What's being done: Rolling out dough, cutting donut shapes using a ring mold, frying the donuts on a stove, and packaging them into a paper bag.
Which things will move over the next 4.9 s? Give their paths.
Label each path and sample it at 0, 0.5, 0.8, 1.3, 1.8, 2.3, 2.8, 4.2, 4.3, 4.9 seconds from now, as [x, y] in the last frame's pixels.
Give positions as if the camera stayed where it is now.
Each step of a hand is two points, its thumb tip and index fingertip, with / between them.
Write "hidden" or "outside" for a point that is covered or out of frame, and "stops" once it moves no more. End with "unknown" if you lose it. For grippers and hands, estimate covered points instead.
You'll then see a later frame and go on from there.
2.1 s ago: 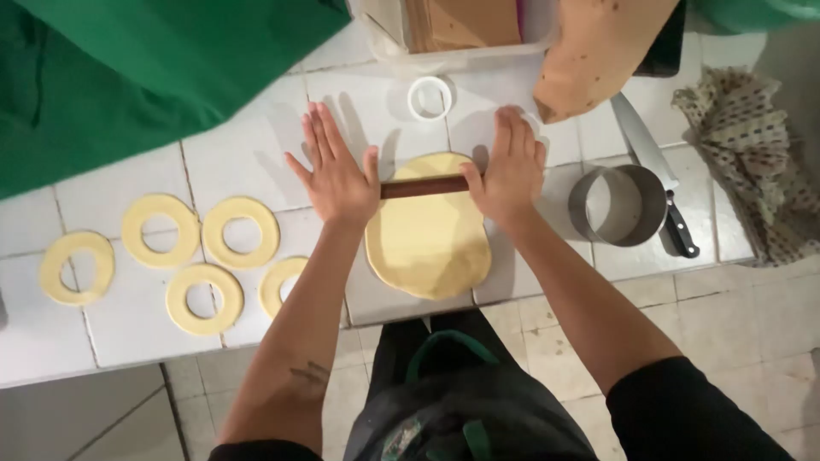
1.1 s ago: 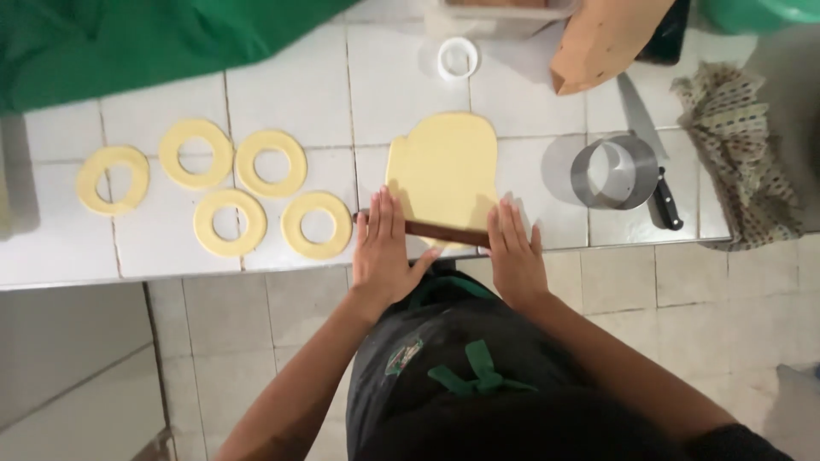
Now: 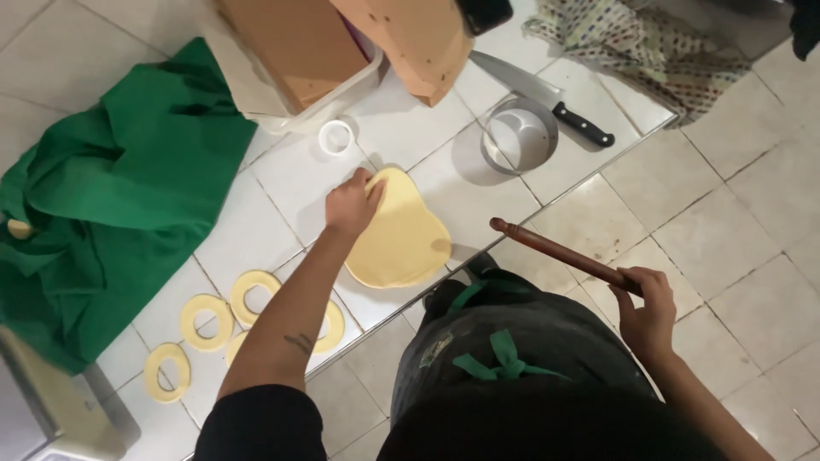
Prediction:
wooden rolling pin: [573, 259] [593, 241] [573, 206] [412, 250] [408, 241] [384, 202] [409, 237] [385, 189] [380, 183] [401, 216]
sheet of yellow dough: [398, 233] [440, 279] [403, 223] [393, 228] [389, 233] [402, 230] [389, 221] [400, 228] stops
left hand: [384, 188]/[368, 181] [428, 245]/[404, 244] [353, 261]/[332, 261] [384, 278]/[342, 262] [402, 268]/[336, 250] [318, 196]/[268, 187] [406, 266]/[332, 251] [351, 198]/[280, 201] [330, 174]/[262, 184] [336, 209]/[292, 196]
right hand: [614, 287]/[624, 273] [625, 274]/[640, 260] [614, 233]/[625, 218] [451, 233]/[436, 182] [436, 229]/[421, 170] [378, 141]/[372, 113] [431, 228]/[430, 159] [373, 170]/[361, 115] [360, 157]/[351, 106] [384, 160]/[371, 126]

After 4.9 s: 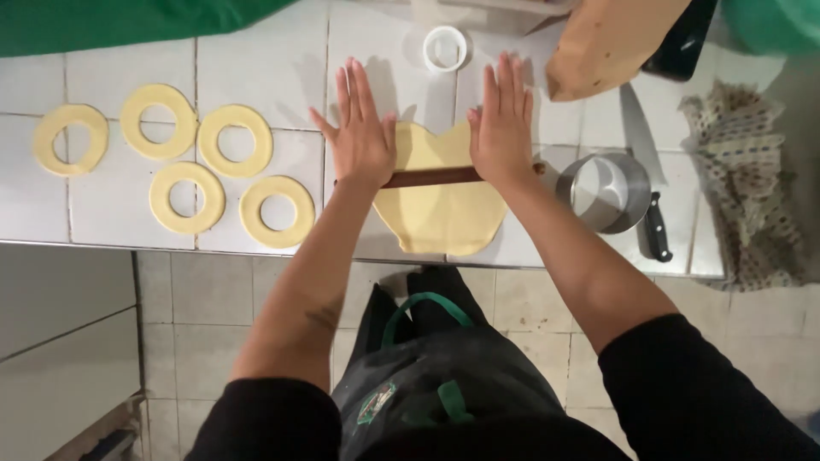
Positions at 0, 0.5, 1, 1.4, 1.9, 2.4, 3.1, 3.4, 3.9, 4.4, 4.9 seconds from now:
wooden rolling pin: [438, 175] [436, 249] [536, 169] [564, 170] [564, 170] [564, 170] [564, 170] [558, 167] [436, 209] [446, 235] [446, 224]
sheet of yellow dough: [439, 192] [431, 201] [438, 191] [437, 185] [444, 191] [471, 193] [436, 157] stops
left hand: [389, 119]/[357, 69] [415, 296]/[372, 230] [363, 198]/[350, 175] [372, 159]/[364, 156] [391, 192]/[359, 166] [430, 233]/[433, 207] [395, 139]/[377, 98] [459, 248]/[445, 188] [396, 248]/[369, 201] [403, 260]/[371, 216] [424, 254]/[358, 186]
right hand: [473, 112]/[490, 67] [478, 275]/[486, 236] [557, 232]/[571, 216] [461, 190]/[472, 161] [396, 143]/[390, 143] [490, 158]/[478, 155] [513, 138]/[525, 112] [569, 237]/[587, 210] [500, 227]/[498, 204] [495, 243]/[507, 207] [475, 246]/[511, 185]

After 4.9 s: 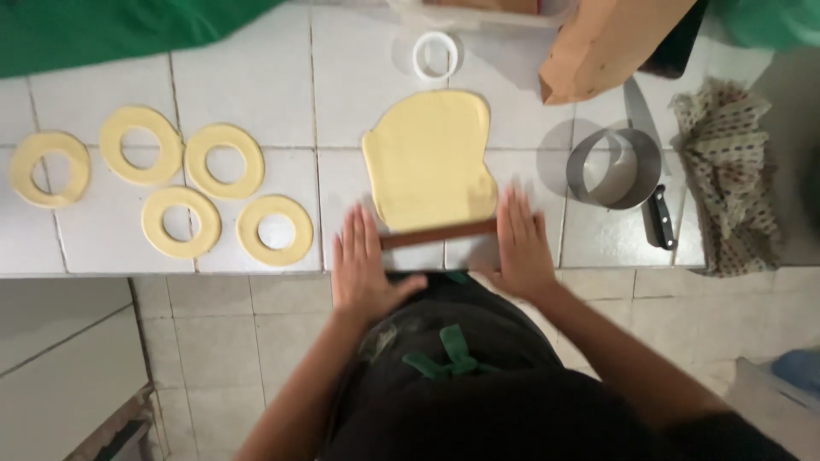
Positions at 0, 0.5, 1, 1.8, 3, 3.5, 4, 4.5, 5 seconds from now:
wooden rolling pin: [442, 233] [441, 231] [436, 201] [434, 199] [424, 168] [423, 169] [428, 212] [441, 252] [464, 236]
small white ring cutter: [436, 56] [436, 56] [436, 56] [436, 56] [436, 56] [436, 56] [436, 56] [436, 56] [378, 48]
left hand: [423, 267]/[355, 205] [426, 271]/[360, 200] [407, 211]/[352, 146] [413, 209]/[344, 140] [403, 185]/[325, 116] [398, 176]/[321, 108] [375, 182]/[335, 138] [406, 126]/[383, 85] [390, 71]/[365, 27]
right hand: [472, 255]/[505, 195] [475, 266]/[504, 185] [468, 211]/[500, 141] [461, 214]/[505, 140] [446, 194]/[500, 115] [449, 170]/[505, 100] [481, 175]/[503, 128] [494, 260]/[494, 244] [524, 259]/[529, 239]

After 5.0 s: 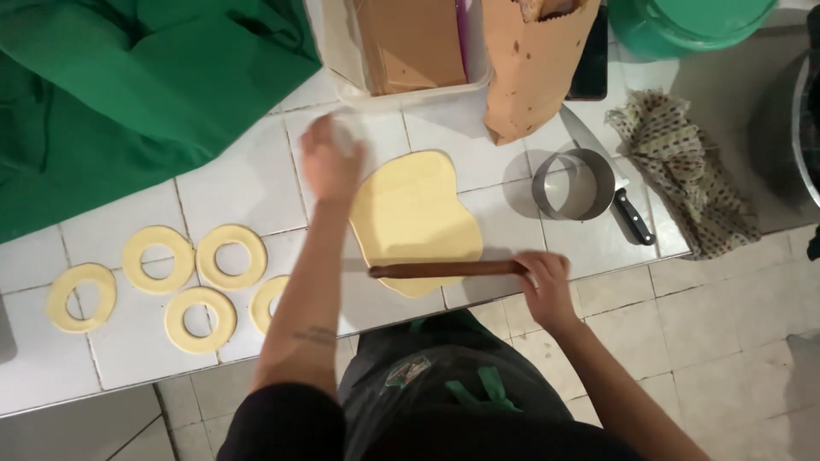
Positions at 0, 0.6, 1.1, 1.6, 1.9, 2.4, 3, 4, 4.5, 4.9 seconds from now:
wooden rolling pin: [461, 269] [403, 195] [402, 204] [397, 184] [391, 168] [412, 206] [441, 279] [523, 192] stops
sheet of yellow dough: [416, 222] [409, 215] [407, 220] [409, 220] [411, 224] [410, 219] [410, 221] [416, 222] [420, 242] [426, 255]
small white ring cutter: [343, 132] [244, 159] stops
left hand: [360, 145]/[331, 116] [383, 219]/[319, 189] [392, 236]/[321, 198] [356, 183]/[302, 153] [337, 153]/[290, 128] [380, 230]/[323, 197] [444, 322]/[378, 283] [376, 168]/[374, 162] [373, 216]/[362, 211] [379, 226]/[371, 227]
right hand: [519, 277]/[517, 257] [421, 211]/[448, 144] [432, 217]/[459, 153] [432, 170]/[453, 128] [428, 131]/[443, 104] [458, 194]/[464, 151] [498, 289]/[492, 245] [426, 171]/[431, 136] [445, 198]/[449, 188] [495, 195]/[494, 184]

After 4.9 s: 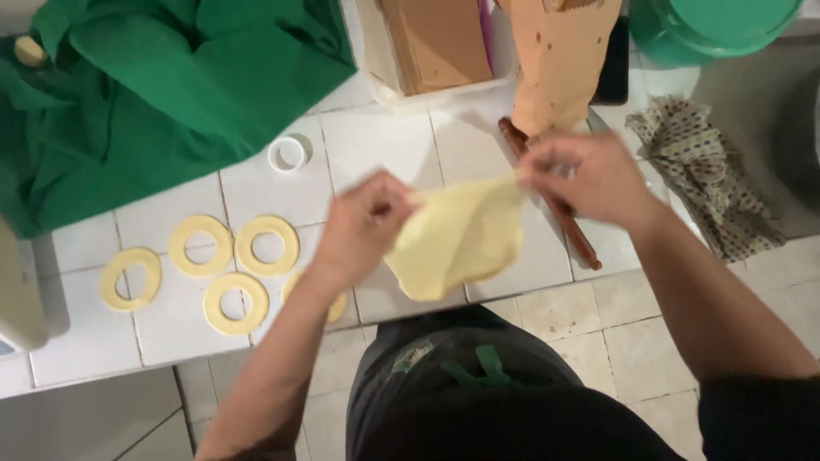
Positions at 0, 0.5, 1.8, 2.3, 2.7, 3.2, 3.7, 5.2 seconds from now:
wooden rolling pin: [551, 195] [551, 195] [465, 262] [449, 261] [450, 263] [449, 261] [457, 277] [423, 216]
sheet of yellow dough: [457, 237] [426, 209] stops
left hand: [416, 205]/[408, 207] [412, 300]/[423, 278] [415, 300]/[409, 289] [445, 306]/[404, 267] [450, 313]/[393, 266] [444, 289]/[377, 250] [463, 326]/[396, 278] [402, 220]/[333, 185]
right hand: [524, 181]/[524, 171] [505, 261]/[491, 256] [521, 242]/[507, 228] [486, 272]/[495, 215] [484, 281]/[490, 215] [480, 276]/[488, 204] [497, 304]/[501, 238] [438, 211]/[466, 142]

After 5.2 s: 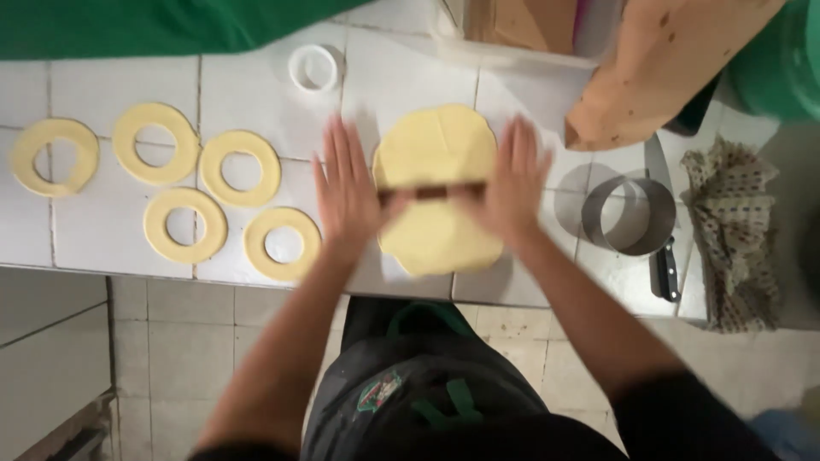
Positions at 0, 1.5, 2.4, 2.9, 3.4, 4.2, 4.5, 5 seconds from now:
wooden rolling pin: [433, 192] [435, 173] [428, 147] [435, 110] [433, 156] [439, 166] [420, 194] [409, 251]
left hand: [410, 189]/[342, 122] [410, 208]/[352, 150] [403, 141]/[331, 72] [401, 49]/outside [396, 171]/[363, 100] [384, 132]/[370, 83] [405, 170]/[371, 110] [433, 187]/[422, 124]
right hand: [452, 191]/[512, 123] [468, 193]/[505, 147] [460, 159]/[506, 108] [481, 74]/[559, 70] [444, 200]/[516, 147] [493, 164]/[517, 135] [474, 179]/[512, 137] [462, 278]/[468, 259]

